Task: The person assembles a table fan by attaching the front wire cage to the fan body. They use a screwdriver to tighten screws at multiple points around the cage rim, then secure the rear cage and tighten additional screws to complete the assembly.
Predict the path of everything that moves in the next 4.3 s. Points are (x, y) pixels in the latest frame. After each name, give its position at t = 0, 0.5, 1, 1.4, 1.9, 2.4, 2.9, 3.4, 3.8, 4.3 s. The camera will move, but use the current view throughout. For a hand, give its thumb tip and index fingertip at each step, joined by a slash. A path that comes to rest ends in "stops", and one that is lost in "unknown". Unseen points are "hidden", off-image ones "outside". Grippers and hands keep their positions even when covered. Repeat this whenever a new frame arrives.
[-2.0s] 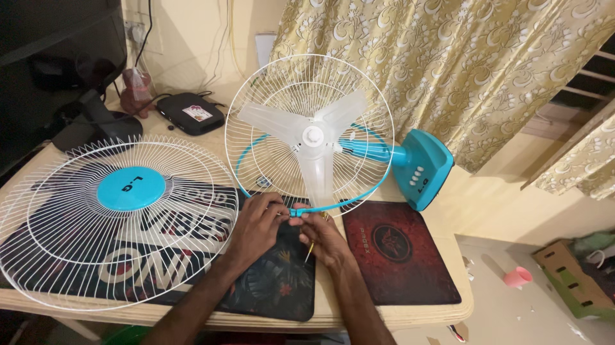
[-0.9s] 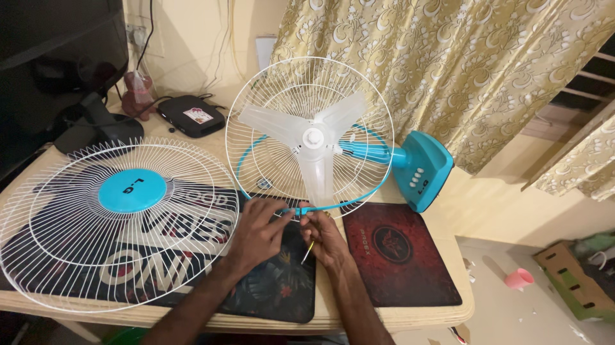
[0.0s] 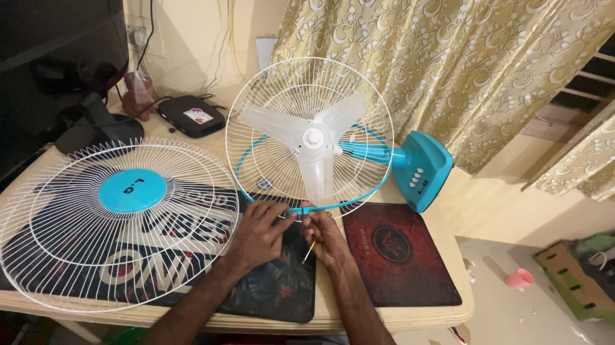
left hand: (278, 230)/(293, 214) (282, 235)/(294, 223) (283, 233)/(297, 220) (284, 236)/(296, 224) (285, 221)/(299, 206) (279, 222)/(298, 210) (285, 219)/(286, 214) (282, 224)/(289, 222) (280, 225)/(289, 217) (275, 230)/(290, 217)
right hand: (313, 212)/(305, 207) (313, 212)/(307, 206) (314, 213)/(308, 208) (314, 213)/(308, 207) (312, 215)/(304, 210) (308, 220)/(308, 221) (305, 221)/(297, 212) (306, 222)/(299, 213) (310, 218)/(303, 215) (308, 218)/(305, 216)

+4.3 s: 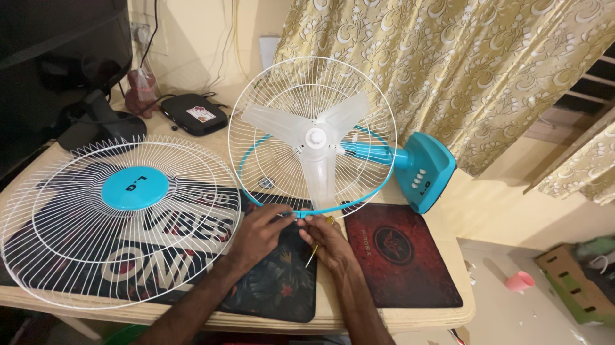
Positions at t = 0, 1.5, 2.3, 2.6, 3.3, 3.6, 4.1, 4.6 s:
yellow screwdriver: (319, 243) (320, 242) (319, 242) (319, 243) (339, 233) (342, 219) (334, 221) (332, 221)
left hand: (276, 229)/(292, 217) (275, 227)/(289, 210) (279, 226)/(292, 210) (282, 227)/(292, 215) (293, 219)/(288, 208) stops
right hand: (310, 218)/(307, 215) (311, 217)/(309, 214) (312, 216)/(311, 214) (312, 216)/(310, 214) (356, 217)/(342, 218) (367, 217)/(360, 215) (357, 220)/(351, 217) (351, 220)/(350, 209)

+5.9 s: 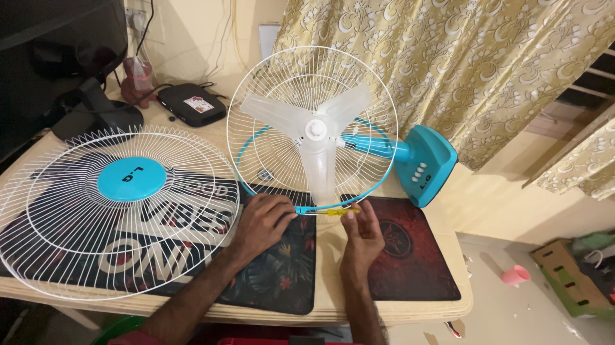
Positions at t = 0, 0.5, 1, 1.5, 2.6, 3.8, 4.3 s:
right hand: (349, 215)/(363, 202) (351, 215)/(355, 211) (349, 209)/(349, 213) (351, 207)/(349, 203) (351, 213)/(352, 209) (347, 214)/(356, 207) (352, 214)/(353, 202)

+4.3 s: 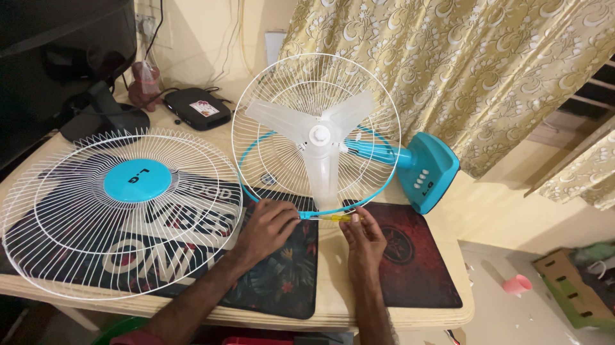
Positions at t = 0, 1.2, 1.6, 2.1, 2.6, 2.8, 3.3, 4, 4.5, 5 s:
right hand: (354, 218)/(356, 207) (358, 220)/(363, 221) (354, 220)/(363, 218) (353, 219)/(359, 214) (356, 217)/(356, 209) (356, 219)/(362, 213) (359, 223)/(365, 216) (361, 219)/(361, 210) (360, 219)/(359, 208) (356, 223)/(357, 214)

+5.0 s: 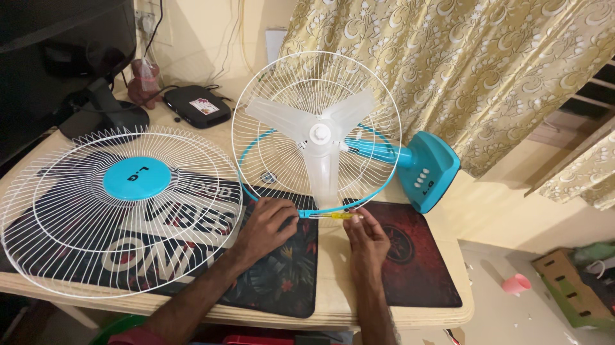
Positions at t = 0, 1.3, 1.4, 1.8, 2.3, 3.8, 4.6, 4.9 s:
right hand: (356, 221)/(357, 212) (364, 218)/(350, 216) (365, 220)/(353, 208) (359, 215)/(355, 227) (363, 220)/(358, 216) (364, 211)/(351, 227) (367, 213)/(350, 211) (356, 213)/(356, 209)

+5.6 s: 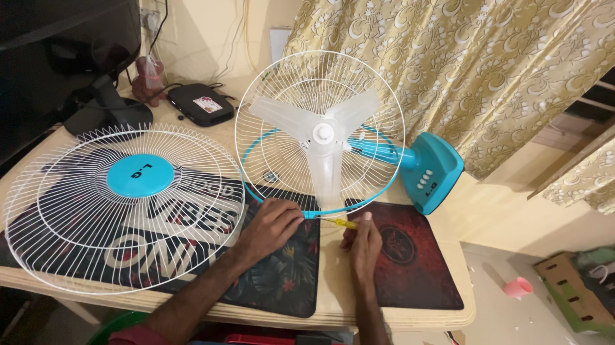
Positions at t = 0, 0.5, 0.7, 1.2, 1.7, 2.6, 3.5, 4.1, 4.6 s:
right hand: (369, 216)/(351, 227) (363, 211)/(353, 235) (369, 221)/(355, 223) (357, 219)/(361, 216) (361, 221)/(362, 211) (363, 212)/(351, 233) (360, 217)/(356, 215) stops

